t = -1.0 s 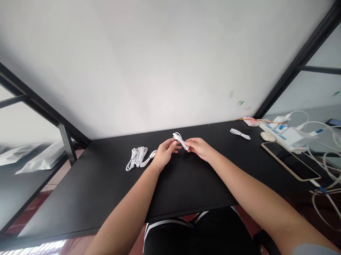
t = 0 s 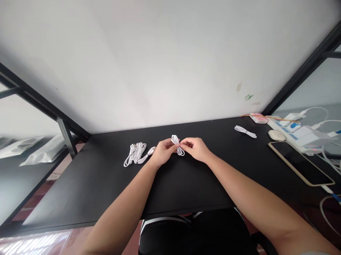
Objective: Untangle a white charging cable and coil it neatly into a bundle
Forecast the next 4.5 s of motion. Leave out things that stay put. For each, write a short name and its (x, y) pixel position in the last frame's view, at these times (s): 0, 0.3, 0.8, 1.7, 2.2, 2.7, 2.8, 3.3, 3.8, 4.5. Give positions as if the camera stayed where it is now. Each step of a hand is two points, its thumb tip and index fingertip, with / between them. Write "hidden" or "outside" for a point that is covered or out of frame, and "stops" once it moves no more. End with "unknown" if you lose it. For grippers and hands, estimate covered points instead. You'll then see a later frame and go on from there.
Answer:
white charging cable: (177, 145) (177, 144) (178, 145) (180, 145) (178, 144) (178, 144) (177, 144) (176, 143) (176, 142) (170, 140)
left hand: (181, 145)/(181, 141) (179, 143)/(179, 139) (180, 146)/(180, 140) (182, 148)/(184, 144) (180, 145)/(180, 141) (180, 145)/(180, 141) (180, 145)/(180, 141) (179, 143)/(178, 143) (178, 142)/(177, 143) (173, 138)/(170, 139)
right hand: (180, 145)/(179, 147) (181, 143)/(181, 145) (181, 144)/(181, 148) (182, 146)/(183, 148) (181, 144)/(182, 147) (181, 146)/(180, 146) (181, 146)/(181, 147) (184, 148)/(183, 149) (184, 149)/(183, 150) (186, 144)/(187, 145)

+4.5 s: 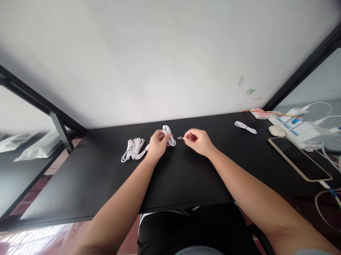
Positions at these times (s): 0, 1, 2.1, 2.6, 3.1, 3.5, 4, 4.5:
white charging cable: (169, 136) (177, 143) (176, 142) (178, 137) (179, 132) (180, 132) (178, 136) (176, 138)
left hand: (172, 133)/(169, 134) (179, 144)/(177, 146) (177, 140)/(179, 138) (171, 134)/(172, 136) (157, 127)/(158, 130) (147, 127)/(148, 129) (155, 126)/(159, 130) (170, 133)/(168, 138)
right hand: (185, 140)/(186, 141) (185, 132)/(185, 134) (178, 142)/(177, 141) (186, 131)/(189, 133) (202, 118)/(198, 118) (217, 111)/(215, 114) (197, 119)/(197, 121) (191, 123)/(190, 125)

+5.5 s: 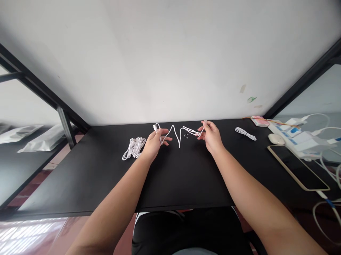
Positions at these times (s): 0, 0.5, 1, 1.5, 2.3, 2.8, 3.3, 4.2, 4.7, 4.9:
white charging cable: (179, 135) (176, 135) (176, 129) (178, 134) (179, 141) (179, 141) (179, 138) (179, 142) (177, 140) (178, 139)
left hand: (162, 127)/(167, 131) (153, 122)/(160, 131) (119, 125)/(131, 132) (151, 123)/(161, 130) (170, 134)/(172, 138) (169, 133)/(172, 139) (168, 133)/(169, 140) (166, 132)/(174, 133) stops
right hand: (203, 120)/(202, 122) (206, 119)/(205, 123) (230, 117)/(226, 119) (206, 120)/(203, 122) (195, 131)/(194, 135) (190, 136)/(196, 138) (191, 129)/(191, 127) (191, 127)/(188, 137) (190, 127)/(184, 133) (193, 128)/(184, 130)

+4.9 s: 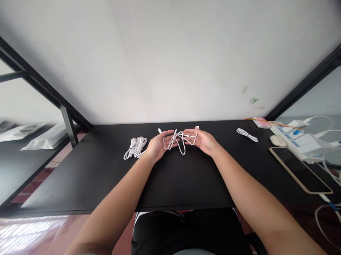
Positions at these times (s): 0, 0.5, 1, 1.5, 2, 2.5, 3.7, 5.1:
white charging cable: (179, 140) (179, 139) (180, 140) (177, 150) (175, 149) (176, 151) (176, 150) (180, 147)
left hand: (167, 132)/(174, 131) (166, 132)/(174, 131) (167, 133)/(176, 132) (172, 131)/(180, 140) (163, 139)/(178, 148) (175, 143)/(177, 151) (174, 134)/(172, 142) (177, 136)/(172, 138)
right hand: (194, 128)/(185, 131) (195, 131)/(187, 131) (194, 134)/(187, 131) (190, 132)/(186, 135) (194, 130)/(187, 134) (187, 137)/(180, 136) (187, 133)/(180, 136) (189, 132)/(191, 140)

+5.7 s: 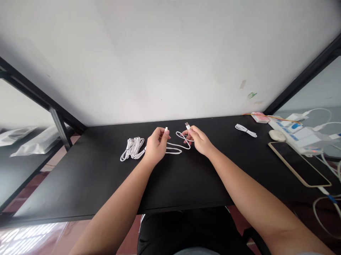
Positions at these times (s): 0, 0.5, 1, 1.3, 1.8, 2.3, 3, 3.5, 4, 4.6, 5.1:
white charging cable: (177, 145) (181, 145) (182, 145) (183, 144) (182, 138) (174, 134) (174, 140) (173, 138) (179, 146) (184, 143) (176, 138)
left hand: (168, 132)/(168, 135) (179, 148)/(172, 141) (173, 156)/(173, 150) (170, 154)/(170, 154) (172, 145)/(165, 147) (178, 142)/(172, 136) (184, 150)/(181, 137) (178, 143)/(177, 143) (183, 150)/(179, 154) (184, 142)/(185, 153) (181, 141)/(178, 147)
right hand: (189, 129)/(187, 136) (190, 131)/(200, 131) (188, 137)/(197, 134) (193, 133)/(198, 132) (194, 128)/(195, 126) (184, 132)/(180, 127) (177, 140)/(174, 145) (176, 144)/(176, 135) (177, 145)/(179, 145) (181, 136)/(184, 141) (189, 129)/(188, 132)

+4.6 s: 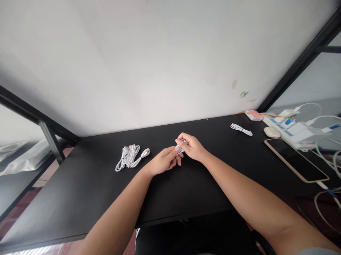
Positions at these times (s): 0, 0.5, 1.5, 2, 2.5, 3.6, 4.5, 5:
white charging cable: (180, 147) (172, 143) (166, 140) (160, 137) (174, 154) (173, 155) (181, 136) (179, 141)
small white twist tie: (182, 137) (182, 137) (180, 139) (173, 145) (177, 169) (172, 162) (181, 136) (179, 140)
left hand: (180, 147)/(182, 157) (177, 146)/(174, 152) (169, 140)/(167, 149) (167, 141)/(163, 146) (176, 158)/(175, 164) (168, 158)/(174, 164) (181, 136)/(182, 140) (177, 139)/(180, 141)
right hand: (176, 140)/(180, 145) (185, 132)/(184, 136) (183, 138)/(183, 140) (176, 146)/(176, 148) (177, 174)/(181, 172) (169, 164)/(175, 163) (180, 138)/(182, 140) (179, 140)/(181, 142)

